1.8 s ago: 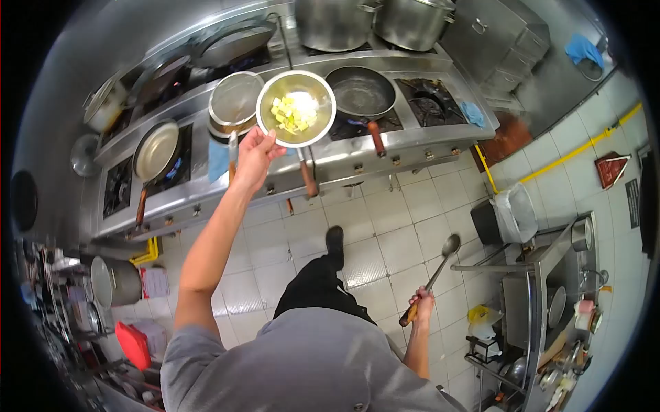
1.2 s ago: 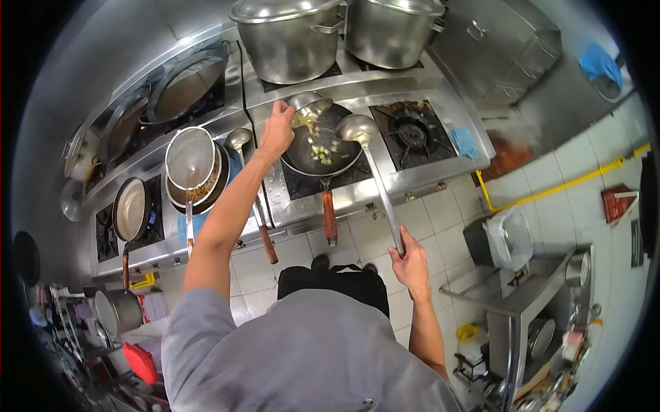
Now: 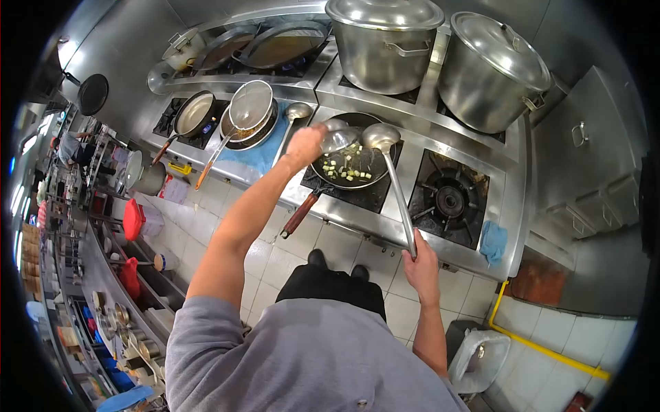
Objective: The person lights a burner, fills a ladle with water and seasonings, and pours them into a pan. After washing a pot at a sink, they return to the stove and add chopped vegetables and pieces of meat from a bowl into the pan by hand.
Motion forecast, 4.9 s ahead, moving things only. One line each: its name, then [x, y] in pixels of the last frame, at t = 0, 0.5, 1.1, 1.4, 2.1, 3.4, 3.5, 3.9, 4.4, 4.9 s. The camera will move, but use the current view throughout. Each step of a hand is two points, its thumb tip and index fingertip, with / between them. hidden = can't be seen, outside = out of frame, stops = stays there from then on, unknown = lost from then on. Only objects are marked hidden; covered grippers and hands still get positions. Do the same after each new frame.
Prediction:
small steel bowl: [336, 137] [327, 139] [202, 257] [180, 327] [136, 324] [107, 300] stops
long steel ladle with wooden handle: [397, 193] [391, 199] [232, 227] [156, 266] [152, 276] [137, 218] [139, 216] [139, 239] [154, 298] [162, 297]
left hand: [314, 140]/[321, 133] [316, 151]/[321, 142] [196, 271]/[196, 277] [181, 340]/[182, 344] [139, 334]/[142, 337] [110, 293]/[111, 294] [114, 286]/[114, 286] [137, 287]/[139, 288] [180, 320]/[183, 320] [169, 347]/[173, 348]
right hand: [407, 252]/[419, 228] [401, 257]/[412, 234] [239, 275]/[242, 271] [176, 291]/[178, 289] [150, 277]/[150, 275] [136, 219]/[136, 217] [139, 218]/[138, 217] [140, 239]/[139, 237] [151, 290]/[149, 288] [159, 288]/[159, 285]

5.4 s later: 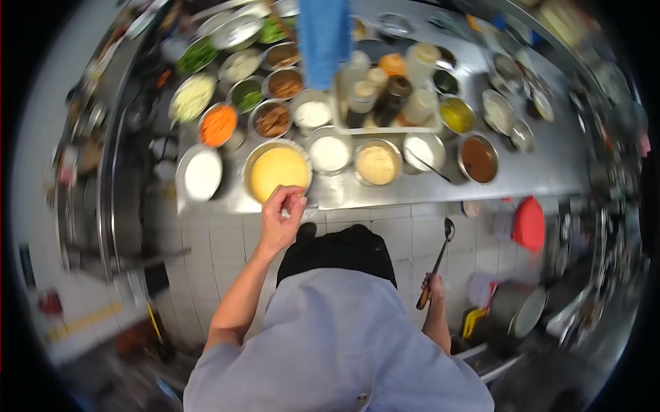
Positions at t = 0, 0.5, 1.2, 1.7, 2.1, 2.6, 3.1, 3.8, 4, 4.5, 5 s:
long steel ladle with wooden handle: [438, 262] [422, 308] [463, 298] [468, 288] [481, 291] [452, 254] [439, 244] [451, 257] [449, 259] [424, 251] [374, 242]
small metal spoon: [428, 166] [428, 166] [421, 138] [411, 142] [398, 130] [404, 125] [437, 147] [367, 167] [360, 163] [351, 139] [336, 138]
left hand: [303, 200]/[301, 193] [413, 192]/[424, 178] [429, 141]/[427, 139] [415, 135]/[409, 141] [394, 115]/[397, 123] [399, 110]/[403, 118] [433, 147]/[436, 145] [368, 164]/[368, 166] [355, 155]/[356, 161] [336, 126]/[343, 133] [327, 141]/[330, 139]
right hand: [428, 273]/[426, 276] [392, 318]/[392, 322] [434, 311]/[433, 317] [433, 303]/[431, 309] [442, 310]/[443, 304] [423, 299]/[432, 280] [417, 288]/[421, 267] [435, 296]/[436, 276] [436, 297]/[435, 277] [406, 302]/[408, 280] [354, 297]/[359, 275]

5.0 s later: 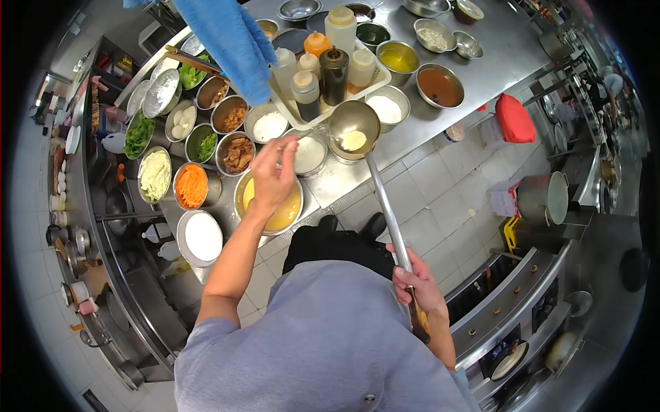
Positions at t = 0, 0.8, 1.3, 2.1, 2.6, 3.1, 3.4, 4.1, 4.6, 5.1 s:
long steel ladle with wooden handle: [388, 211] [379, 221] [381, 209] [494, 204] [500, 212] [499, 217] [505, 219] [515, 216] [503, 213] [482, 278]
small metal spoon: [301, 137] [276, 152] [296, 142] hidden hidden hidden hidden hidden hidden hidden
translucent squeeze bottle of amber liquid: [361, 69] [361, 69] [361, 69] [357, 64] [464, 95] [461, 99] [465, 102] [461, 114] [431, 74] [356, 56]
left hand: [294, 144]/[296, 140] [253, 144]/[263, 148] [294, 148]/[293, 144] [377, 67]/[346, 58] [472, 109]/[488, 107] [474, 116]/[482, 110] [477, 117]/[484, 112] [462, 123]/[484, 112] [442, 88]/[430, 57] [379, 65]/[357, 44]
right hand: [397, 271]/[390, 248] [382, 279]/[377, 255] [402, 266]/[388, 246] [496, 254]/[487, 236] [499, 253]/[490, 236] [499, 254]/[489, 237] [504, 253]/[496, 237] [516, 253]/[507, 237] [507, 260]/[494, 242] [458, 329]/[457, 303]

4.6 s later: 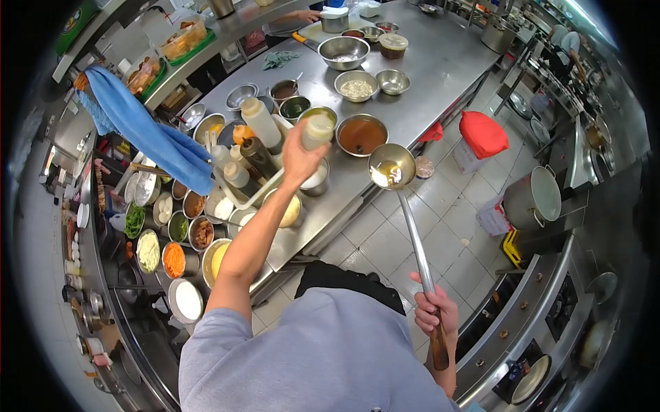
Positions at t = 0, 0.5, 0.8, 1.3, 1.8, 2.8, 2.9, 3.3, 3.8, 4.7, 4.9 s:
long steel ladle with wooden handle: [416, 243] [396, 309] outside outside outside outside outside outside stops
translucent squeeze bottle of amber liquid: [316, 135] [281, 133] [292, 154] hidden hidden hidden hidden hidden hidden hidden hidden
left hand: [326, 144]/[309, 121] [300, 136]/[279, 122] [308, 142]/[279, 122] [354, 361]/[366, 349] [312, 392]/[327, 394] outside outside outside outside stops
right hand: [432, 291]/[415, 275] [374, 368]/[371, 343] outside outside outside outside outside outside stops

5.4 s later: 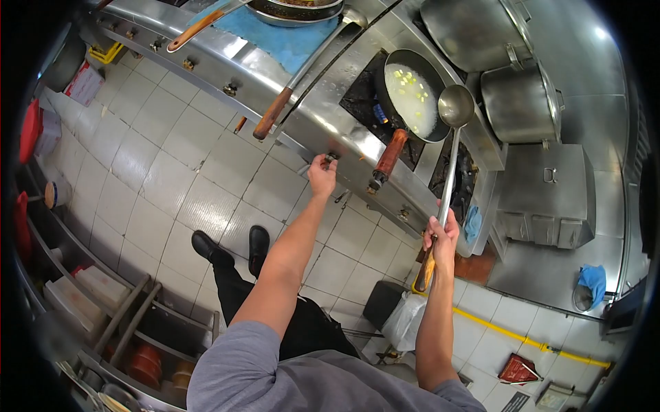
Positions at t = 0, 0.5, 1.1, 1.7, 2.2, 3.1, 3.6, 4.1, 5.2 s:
long steel ladle with wooden handle: [450, 182] [449, 187] [450, 175] [433, 170] [430, 179] stops
left hand: [335, 161]/[325, 155] [295, 207]/[284, 193] [160, 340]/[159, 339] [151, 330]/[150, 326] [108, 233]/[108, 232] [372, 383]/[371, 380] outside outside outside
right hand: [433, 218]/[438, 201] [445, 220]/[443, 202] [440, 202]/[450, 190] [412, 193]/[428, 190] [288, 331]/[302, 328] outside outside outside outside

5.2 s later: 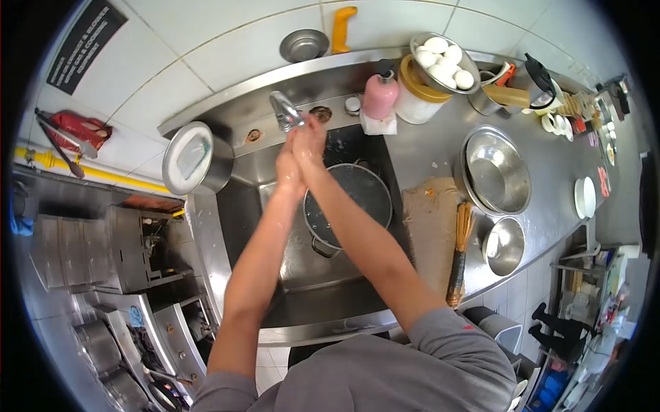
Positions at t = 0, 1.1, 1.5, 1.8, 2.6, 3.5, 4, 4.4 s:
curved chrome faucet spout: [284, 108] [282, 128] [241, 201] hidden hidden hidden hidden hidden
left hand: [290, 133]/[306, 130] [188, 312]/[196, 313] outside outside outside outside outside outside
right hand: [300, 117]/[294, 121] [301, 113]/[298, 104] [221, 236]/[238, 234] [137, 363]/[140, 362] [207, 402]/[203, 393] outside outside outside

